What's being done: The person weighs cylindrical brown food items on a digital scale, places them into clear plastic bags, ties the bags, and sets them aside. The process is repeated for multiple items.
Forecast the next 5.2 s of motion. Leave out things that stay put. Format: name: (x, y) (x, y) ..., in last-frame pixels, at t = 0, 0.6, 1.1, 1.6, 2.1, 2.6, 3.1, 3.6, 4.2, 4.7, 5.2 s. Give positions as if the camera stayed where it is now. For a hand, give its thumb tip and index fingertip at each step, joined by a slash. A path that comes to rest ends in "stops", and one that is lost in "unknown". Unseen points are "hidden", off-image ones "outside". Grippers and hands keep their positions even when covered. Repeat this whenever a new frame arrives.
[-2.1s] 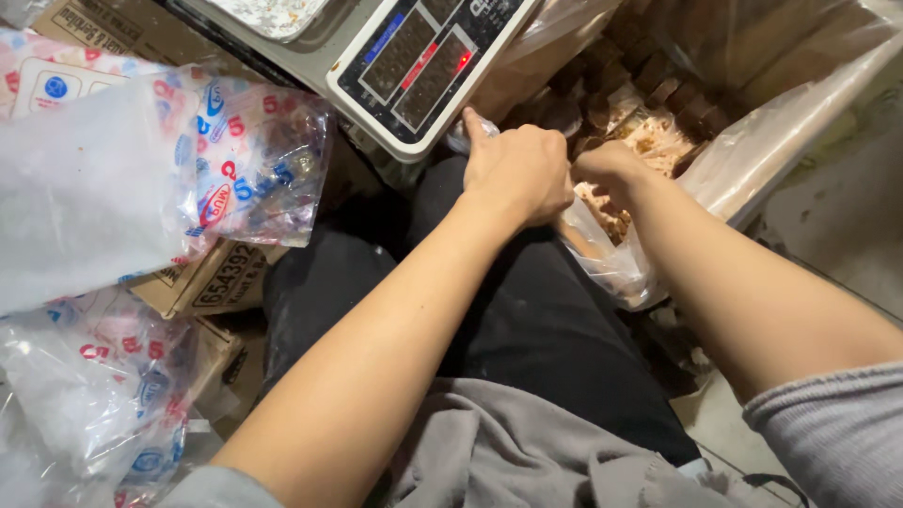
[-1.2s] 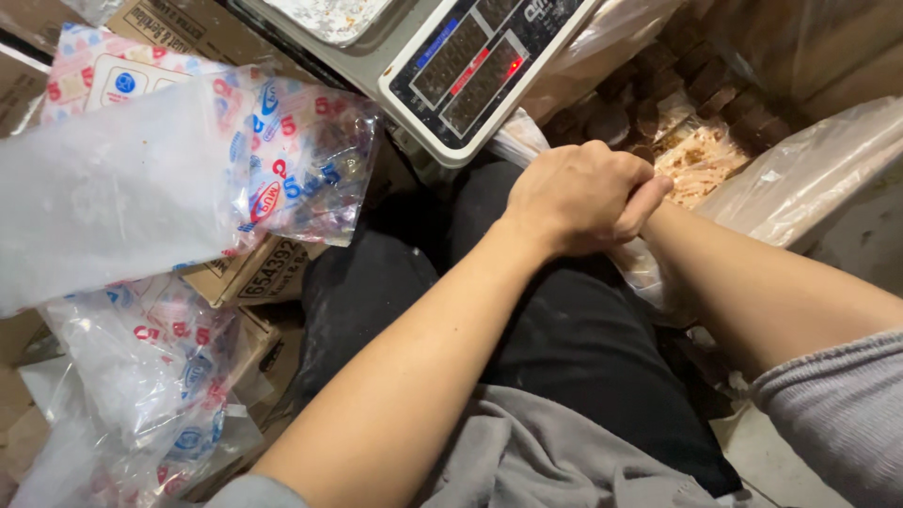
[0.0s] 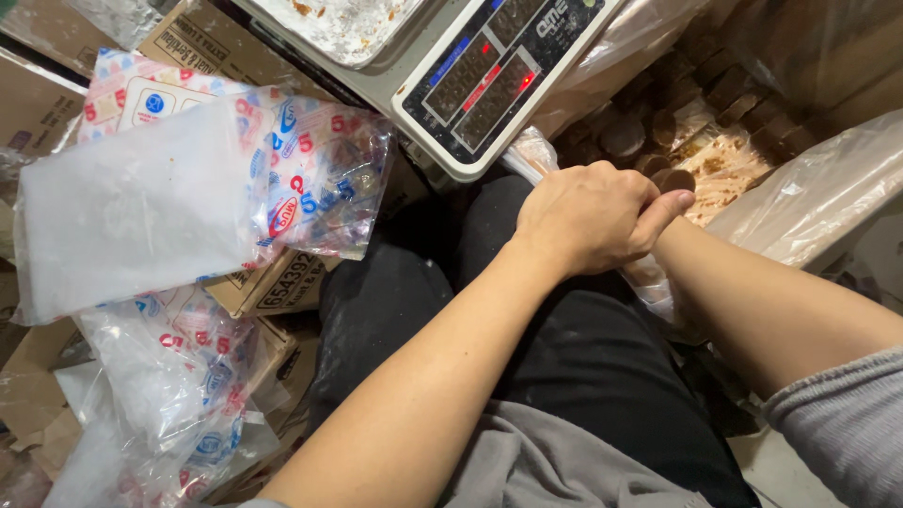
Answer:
stack of brown cylindrical sugar blocks: hidden hidden (640, 180) (614, 26) outside outside outside outside outside stops
left hand: (691, 198)/(653, 218) (683, 189)/(656, 208) (638, 126)/(632, 148) (522, 92)/(523, 103) (482, 99)/(477, 96) outside outside outside outside outside (568, 81)/(578, 70)
right hand: (682, 180)/(645, 200) (656, 162)/(623, 172) (625, 123)/(617, 150) outside outside outside outside outside outside (554, 38)/outside (663, 149)/(669, 138)

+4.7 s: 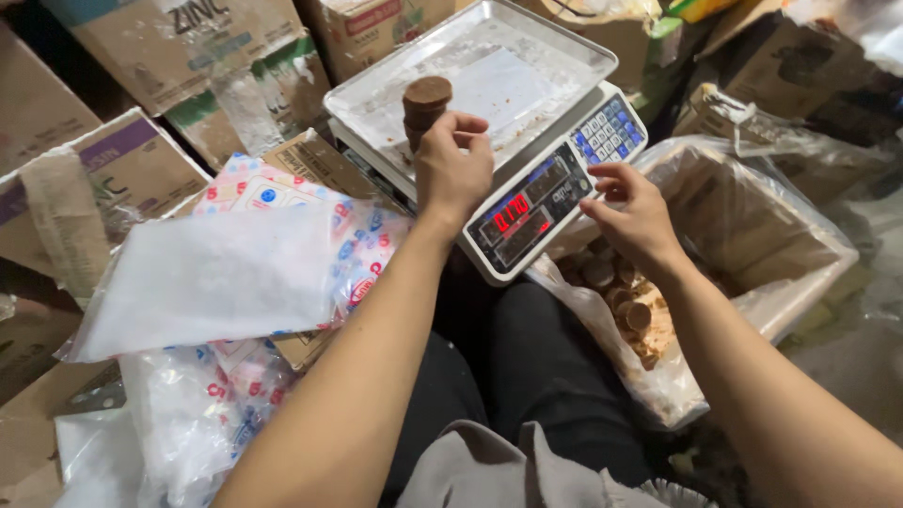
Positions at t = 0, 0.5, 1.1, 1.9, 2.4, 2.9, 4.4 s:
round brown sugar block: hidden hidden hidden hidden (645, 270) (616, 136) (469, 172)
left hand: (479, 134)/(478, 129) (599, 234)/(604, 228) (619, 293)/(622, 286) (616, 293)/(616, 282) (632, 285)/(634, 272) (595, 217)/(584, 188) (471, 204)/(470, 190)
right hand: (586, 205)/(593, 174) (650, 292)/(654, 284) (617, 291)/(622, 286) (627, 296)/(643, 292) (654, 270)/(683, 268) (633, 136)/(663, 128) (569, 172)/(566, 172)

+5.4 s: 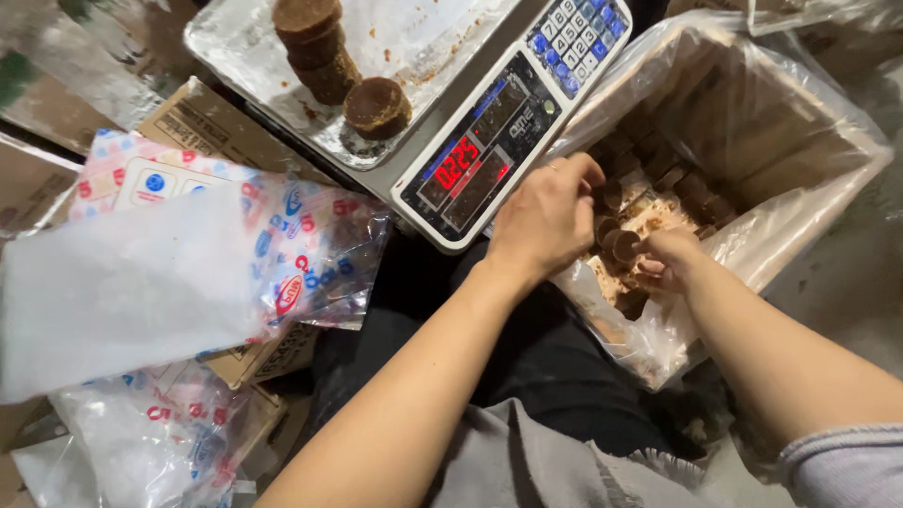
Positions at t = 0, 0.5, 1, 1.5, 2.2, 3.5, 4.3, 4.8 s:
thin brown sugar disc: (306, 16) (306, 16) (306, 16) (306, 16) (306, 16) (306, 16) outside outside
round brown sugar block: (622, 247) (618, 247) (602, 227) (604, 234) (600, 206) (354, 75) stops
left hand: (583, 200)/(592, 181) (585, 227)/(596, 216) (555, 199)/(566, 183) (549, 207)/(561, 191) (539, 179)/(553, 162) (331, 130)/(280, 96) (315, 138)/(271, 104) (370, 135)/(336, 102)
right hand: (637, 246)/(639, 240) (623, 254)/(632, 243) (601, 258)/(607, 244) (611, 243)/(616, 227) (598, 210)/(624, 200) outside outside outside

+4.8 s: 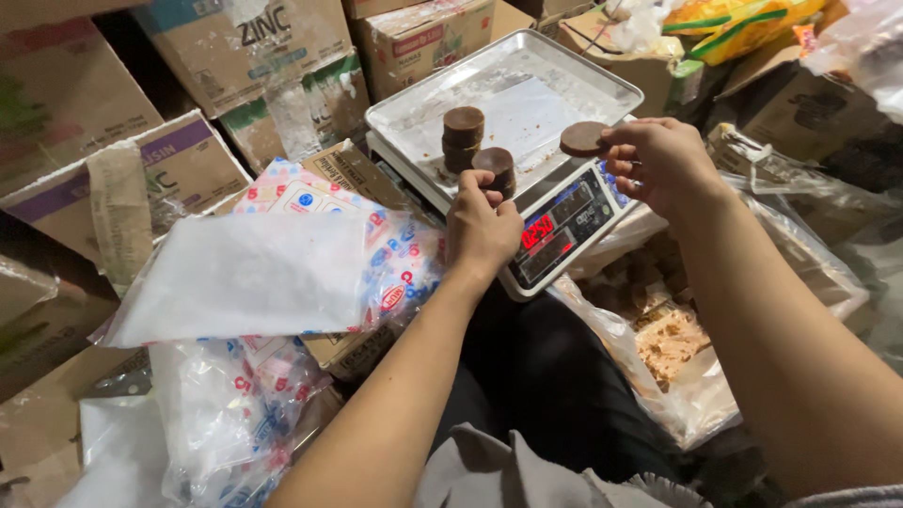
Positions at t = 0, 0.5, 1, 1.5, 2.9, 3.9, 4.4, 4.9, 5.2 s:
clear plastic bag: hidden hidden hidden hidden hidden hidden (435, 249) (453, 275) (517, 291)
left hand: (504, 201)/(485, 177) (552, 219)/(544, 201) (591, 253)/(593, 242) (515, 253)/(510, 236) (423, 269)/(417, 260) (413, 288)/(402, 269) (394, 296)/(395, 272) (412, 286)/(415, 270) (519, 257)/(495, 260)
right hand: (609, 134)/(609, 138) (682, 228)/(707, 213) (685, 315)/(705, 302) (589, 267)/(591, 257) (470, 280)/(467, 266) (450, 257)/(454, 269) (433, 257)/(452, 266) (464, 268)/(464, 272) (530, 276)/(536, 279)

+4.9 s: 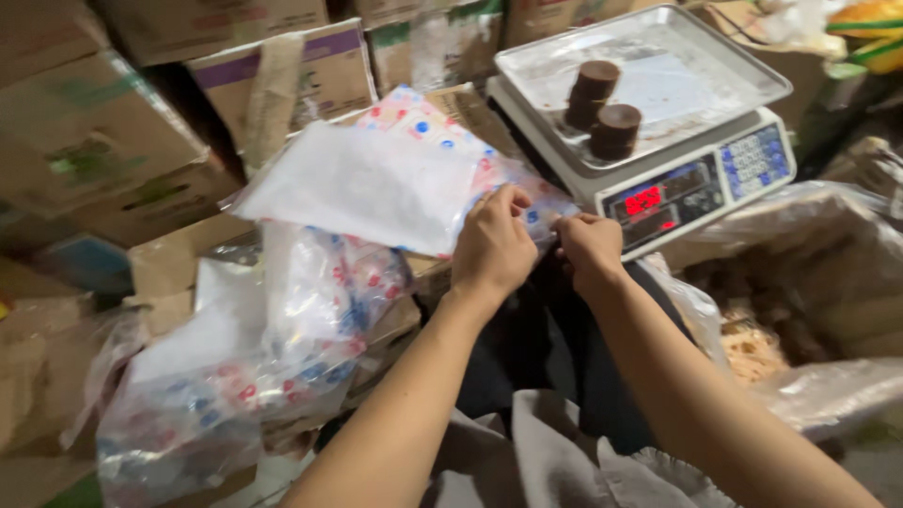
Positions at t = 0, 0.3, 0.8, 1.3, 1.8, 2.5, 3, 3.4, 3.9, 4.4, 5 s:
round brown sugar block: (611, 144) (611, 144) (611, 144) (611, 144) (611, 144) (611, 144) (602, 143) (608, 129) (585, 151) (545, 162) hidden
round brown sugar block: (618, 121) (618, 121) (618, 121) (618, 121) (618, 121) (618, 121) (610, 126) (626, 102) (600, 131) (555, 139) (524, 135)
clear plastic bag: (550, 223) (617, 248) (648, 248) (641, 244) (627, 246) (577, 212) (570, 205) (577, 216) (588, 230) (543, 215) (529, 189)
left hand: (515, 220)/(521, 205) (632, 211)/(602, 213) (651, 206)/(656, 224) (633, 194)/(637, 200) (641, 196)/(629, 176) (549, 162)/(558, 149) (531, 159)/(543, 151) (544, 160)/(558, 151) (560, 153)/(588, 146) (529, 150)/(545, 114) (506, 143)/(528, 99)
right hand: (558, 221)/(556, 226) (633, 237)/(639, 241) (690, 240)/(681, 240) (717, 217)/(700, 223) (663, 239)/(661, 219) (605, 144)/(646, 95) (588, 152)/(619, 104) (593, 122)/(628, 82) (566, 164)/(601, 108) (540, 151)/(562, 103) (525, 137)/(555, 88)

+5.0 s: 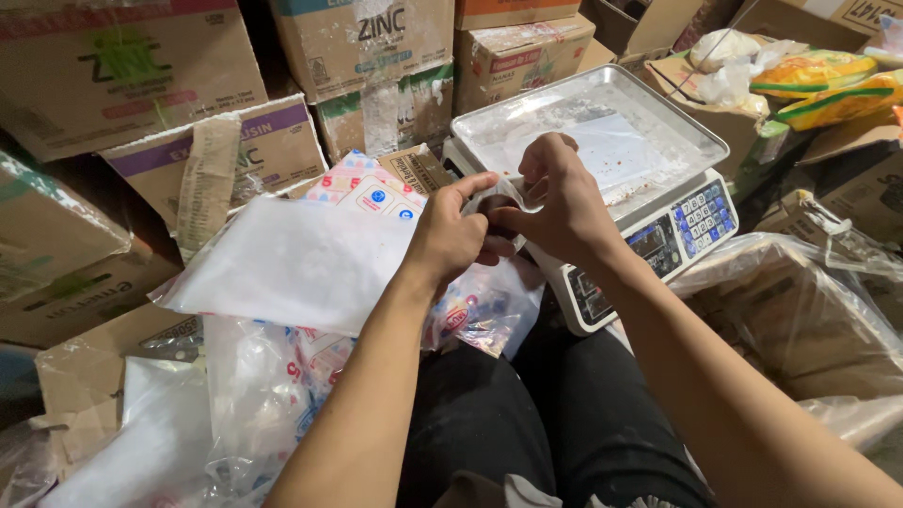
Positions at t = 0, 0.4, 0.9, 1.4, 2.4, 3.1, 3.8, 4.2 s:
stack of brown cylindrical sugar blocks: (560, 148) (560, 148) (553, 164) (570, 152) (530, 191) (505, 208) (493, 245) (495, 257)
round brown sugar block: (498, 213) (493, 238) (488, 239) (479, 240) hidden hidden (495, 273) (501, 281)
clear plastic bag: (505, 268) (494, 261) (493, 268) (489, 266) (512, 265) (502, 224) (496, 232) (511, 225)
left hand: (481, 223)/(501, 177) (473, 225)/(486, 185) (466, 229)/(480, 190) (464, 224)/(474, 190) (497, 216)/(512, 176) (485, 194)/(497, 141) (478, 161)/(460, 124) (455, 148)/(452, 156)
right hand: (499, 215)/(528, 170) (521, 187)/(556, 138) (530, 194)/(563, 131) (541, 172)/(580, 127) (511, 213)/(540, 148) (545, 194)/(542, 182) (551, 160)/(544, 131) (578, 153)/(579, 115)

